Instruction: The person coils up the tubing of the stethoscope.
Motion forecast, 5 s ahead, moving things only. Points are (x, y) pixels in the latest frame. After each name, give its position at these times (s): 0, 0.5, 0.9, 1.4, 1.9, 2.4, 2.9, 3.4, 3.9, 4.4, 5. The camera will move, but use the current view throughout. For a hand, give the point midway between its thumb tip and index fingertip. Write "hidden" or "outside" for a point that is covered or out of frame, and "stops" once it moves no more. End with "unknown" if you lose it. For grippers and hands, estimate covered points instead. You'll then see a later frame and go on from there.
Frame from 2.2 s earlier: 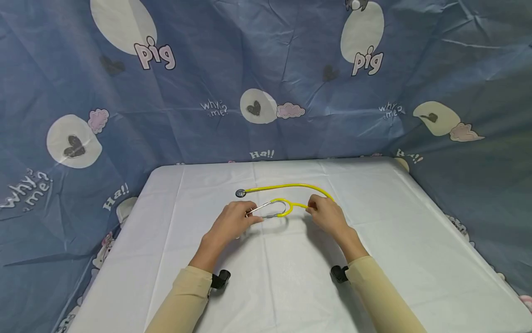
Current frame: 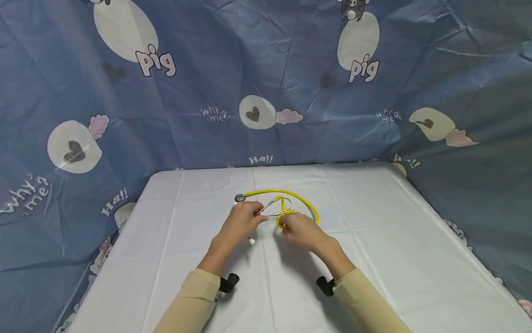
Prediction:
yellow stethoscope: (283, 211) (281, 211) (280, 209) (276, 219) (278, 220) (277, 221) (281, 224) (283, 223) (284, 223) (283, 218) (278, 208)
left hand: (259, 218) (262, 220) (261, 222) (263, 227) (264, 229) (264, 231) (266, 233) (271, 232) (272, 230) (270, 224) (265, 214)
right hand: (281, 230) (278, 230) (275, 227) (274, 223) (269, 219) (268, 216) (271, 213) (274, 211) (277, 215) stops

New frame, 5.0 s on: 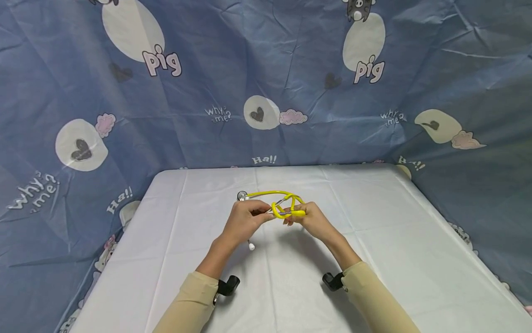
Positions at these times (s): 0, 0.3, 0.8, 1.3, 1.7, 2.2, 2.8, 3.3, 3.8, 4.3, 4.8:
yellow stethoscope: (282, 208) (279, 204) (273, 202) (272, 202) (272, 203) (275, 205) (277, 215) (282, 221) (285, 223) stops
left hand: (268, 214) (265, 209) (259, 205) (257, 205) (257, 205) (259, 209) (266, 221) (272, 226) (275, 229) stops

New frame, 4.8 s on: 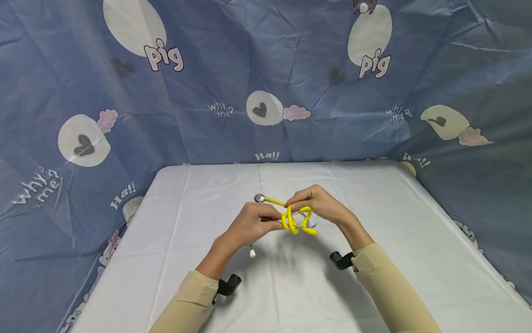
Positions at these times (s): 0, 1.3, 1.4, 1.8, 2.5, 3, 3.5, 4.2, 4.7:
yellow stethoscope: (289, 220) (277, 199) (275, 199) (273, 201) (269, 199) (272, 203) (274, 207) (278, 215) (279, 218)
left hand: (280, 224) (265, 203) (264, 202) (261, 206) (258, 203) (259, 207) (260, 213) (264, 220) (266, 222)
right hand: (282, 207) (281, 213) (281, 216) (284, 217) (280, 223) (283, 226) (283, 225) (278, 212) (276, 208)

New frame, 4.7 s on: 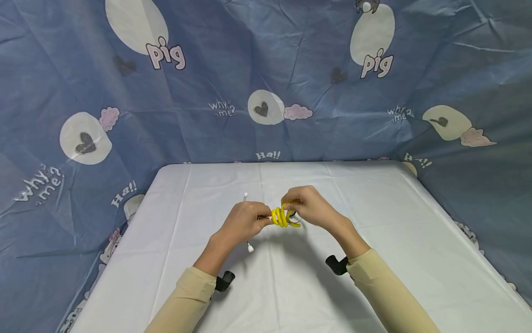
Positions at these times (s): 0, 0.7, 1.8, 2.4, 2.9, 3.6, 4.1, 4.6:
yellow stethoscope: (280, 217) (283, 221) (289, 218) (287, 210) (287, 210) (279, 200) (272, 196) (272, 197)
left hand: (267, 221) (270, 225) (275, 224) (272, 218) (272, 215) (265, 209) (258, 205) (258, 205)
right hand: (277, 208) (278, 207) (283, 203) (285, 206) (289, 210) (286, 216) (286, 221) (288, 223)

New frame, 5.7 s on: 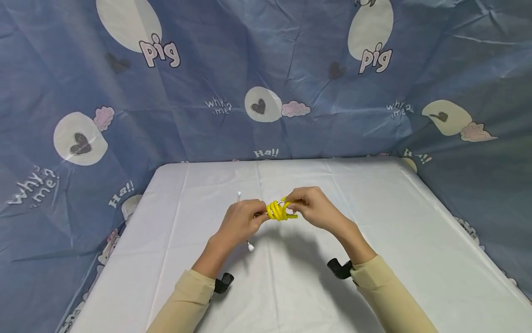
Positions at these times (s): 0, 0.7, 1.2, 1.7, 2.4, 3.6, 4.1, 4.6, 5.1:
yellow stethoscope: (278, 211) (282, 217) (286, 220) (288, 215) (286, 210) (280, 205) (281, 205) (285, 210) (287, 210)
left hand: (262, 218) (266, 222) (271, 225) (276, 220) (272, 217) (267, 213) (268, 215) (270, 221) (272, 220)
right hand: (281, 207) (281, 204) (283, 204) (287, 200) (288, 209) (293, 218) (293, 223) (293, 217) (293, 209)

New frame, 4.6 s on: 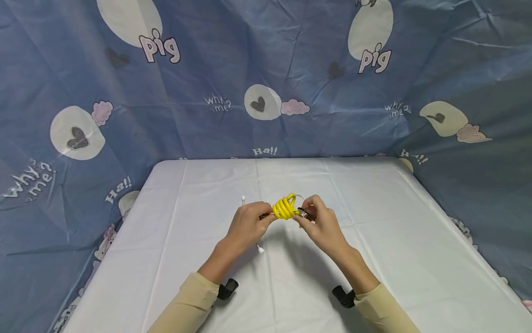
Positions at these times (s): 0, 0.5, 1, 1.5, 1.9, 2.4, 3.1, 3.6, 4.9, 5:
right hand: (292, 215) (292, 206) (291, 201) (290, 193) (291, 198) (291, 202) stops

